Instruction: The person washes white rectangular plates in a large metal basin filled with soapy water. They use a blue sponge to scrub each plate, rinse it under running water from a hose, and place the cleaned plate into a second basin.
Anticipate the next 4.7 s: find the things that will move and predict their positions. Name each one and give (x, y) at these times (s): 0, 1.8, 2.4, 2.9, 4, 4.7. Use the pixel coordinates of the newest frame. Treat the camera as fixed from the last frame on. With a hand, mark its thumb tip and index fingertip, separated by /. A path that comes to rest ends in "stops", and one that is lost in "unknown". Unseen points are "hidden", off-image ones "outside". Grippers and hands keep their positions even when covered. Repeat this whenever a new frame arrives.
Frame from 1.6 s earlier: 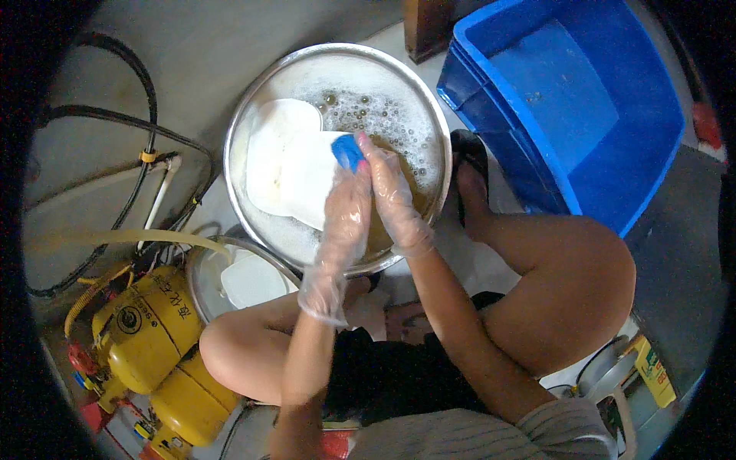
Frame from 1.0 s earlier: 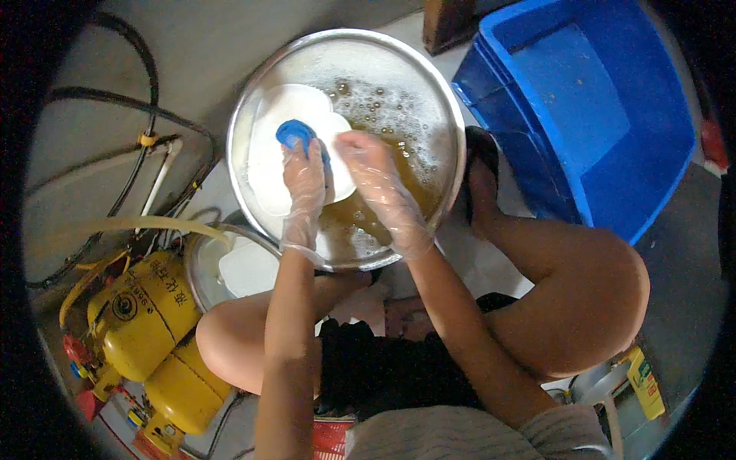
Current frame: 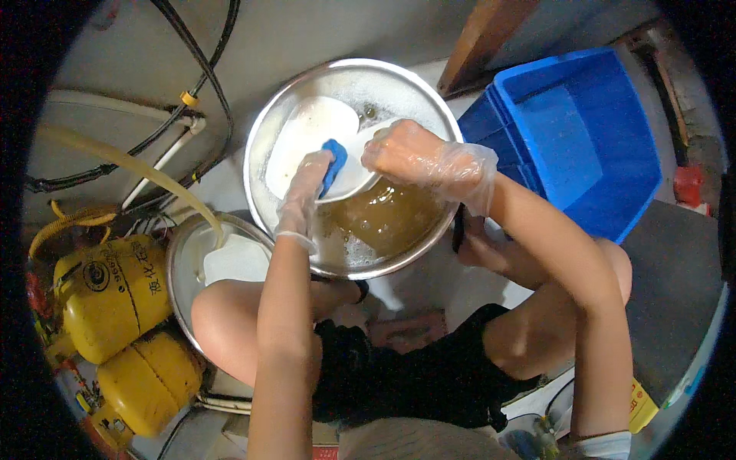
blue sponge cloth: (332, 161) (273, 59) (252, 99) (312, 62) (374, 11) outside
white rectangular plate: (354, 161) (338, 152) (313, 119) (345, 202) (294, 249) (383, 335)
left hand: (334, 158)/(329, 157) (268, 27)/(275, 59) (196, 43)/(252, 31) (305, 35)/(317, 63) (458, 56)/(392, 19) (363, 17)/(346, 10)
right hand: (384, 162)/(381, 162) (356, 150)/(364, 117) (363, 167)/(358, 111) (381, 188)/(378, 157) (453, 2)/(413, 24) outside

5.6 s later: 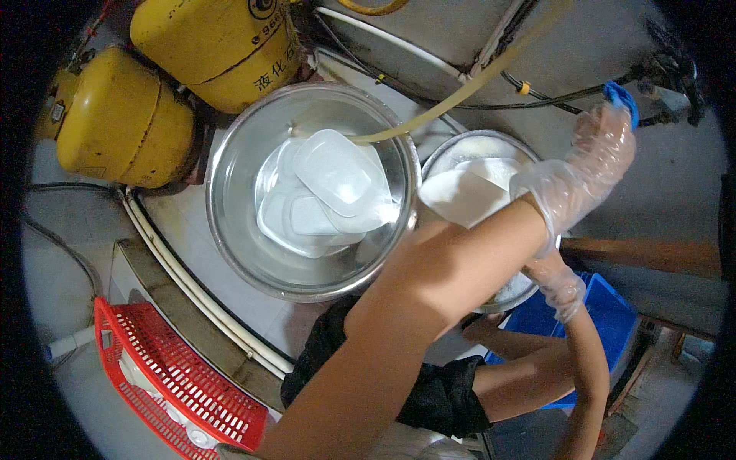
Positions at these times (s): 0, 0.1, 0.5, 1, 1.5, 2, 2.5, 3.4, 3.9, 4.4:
blue sponge cloth: (622, 101) (618, 91) (630, 119) (587, 156) (560, 122) (555, 127) (555, 133) (543, 148) stops
white rectangular plate: (469, 202) (440, 194) (387, 197) (386, 189) stops
white rectangular plate: (492, 175) (492, 175) (492, 175) (490, 184) (489, 192) (489, 196) (485, 213) (526, 270) (485, 244) (494, 252)
left hand: (631, 134)/(624, 137) (609, 119)/(601, 104) (623, 152)/(618, 138) (573, 157)/(566, 150) (570, 122)/(554, 112) (562, 126)/(552, 123) (565, 135)/(551, 122) (548, 153)/(535, 142) stops
right hand: (518, 258)/(516, 249) (498, 242)/(495, 235) (428, 220)/(421, 215) (460, 224)/(459, 233) (459, 217)/(452, 224) (474, 230)/(466, 228) (470, 252)/(466, 239) (514, 298)/(507, 294) (461, 271)/(461, 266) (477, 274)/(474, 266)

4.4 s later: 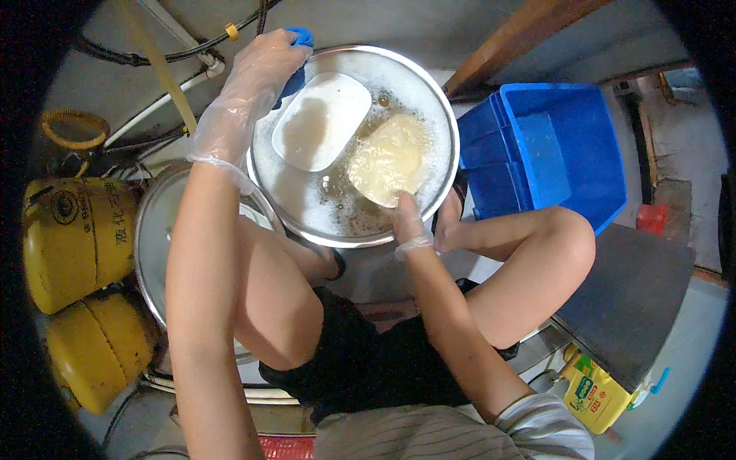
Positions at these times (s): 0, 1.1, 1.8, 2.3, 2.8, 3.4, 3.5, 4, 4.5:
blue sponge cloth: (297, 55) (323, 55) (370, 218) (324, 183) (397, 168) (311, 135) (327, 137) (380, 149) (340, 125)
white rectangular plate: (389, 160) (384, 150) (388, 152) (389, 147) (380, 157) (367, 164) (373, 163) (370, 159) (381, 154)
left hand: (308, 50)/(290, 46) (330, 58)/(327, 45) (356, 180)/(358, 180) (314, 167)/(321, 159) (409, 188)/(392, 171) (326, 144)/(309, 134) (339, 150)/(323, 144) (395, 170)/(375, 154) (355, 137)/(341, 134)
right hand: (395, 191)/(389, 185) (431, 149)/(424, 153) (416, 157)/(406, 160) (416, 163)/(410, 160) (420, 155)/(406, 161) (402, 151)/(388, 169) (405, 150)/(386, 164) (412, 151)/(399, 158) (405, 141)/(394, 155)

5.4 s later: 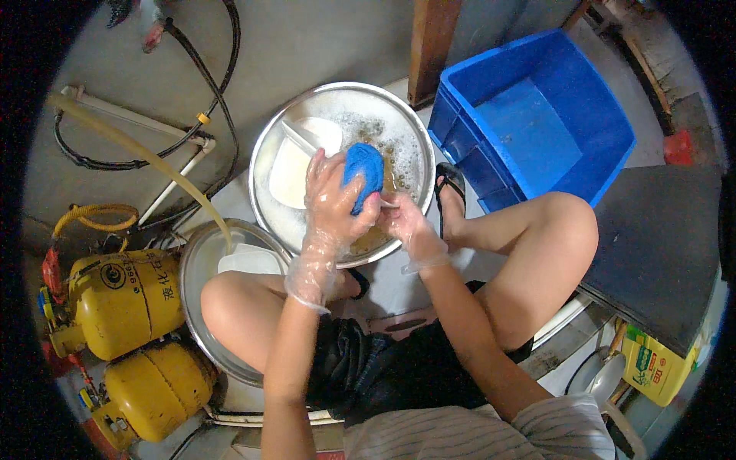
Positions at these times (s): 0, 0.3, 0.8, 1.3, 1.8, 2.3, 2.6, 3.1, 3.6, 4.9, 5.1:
blue sponge cloth: (363, 175) (313, 133) (257, 81) (245, 97) (250, 83) (220, 85) (212, 105) (235, 80) (237, 74) (344, 227) (309, 209)
white rectangular plate: (328, 167) (330, 179) (294, 117) (311, 97) (302, 121) (288, 113) (293, 132) (281, 127) (281, 115) (335, 178) (338, 178)
left hand: (371, 192)/(363, 173) (315, 131)/(309, 127) (238, 66)/(261, 63) (227, 78)/(258, 78) (261, 66)/(259, 72) (202, 68)/(219, 59) (182, 100)/(208, 91) (226, 66)/(239, 65) (217, 57)/(241, 53) (329, 211)/(334, 213) (307, 202)/(313, 202)
right hand: (385, 191)/(377, 190) (375, 182)/(353, 183) (294, 135)/(297, 122) (329, 108)/(337, 92) (322, 139)/(324, 118) (296, 138)/(293, 135) (300, 157)/(303, 153) (299, 148)/(304, 142) (287, 143)/(304, 131) (371, 156)/(355, 165) (372, 160)/(367, 176)

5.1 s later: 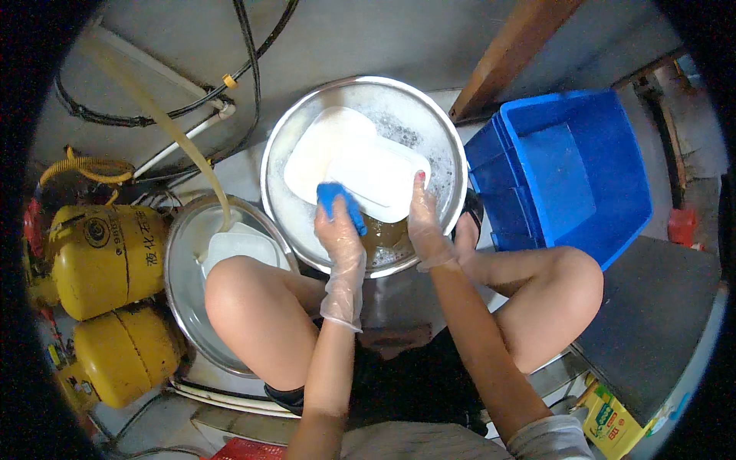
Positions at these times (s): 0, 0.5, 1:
blue sponge cloth: (340, 205) (389, 153) (379, 151)
left hand: (341, 197)/(346, 198) (400, 159)/(379, 152) (394, 160)/(383, 164)
right hand: (420, 172)/(406, 184) (424, 169)/(402, 169) (417, 155)/(402, 168)

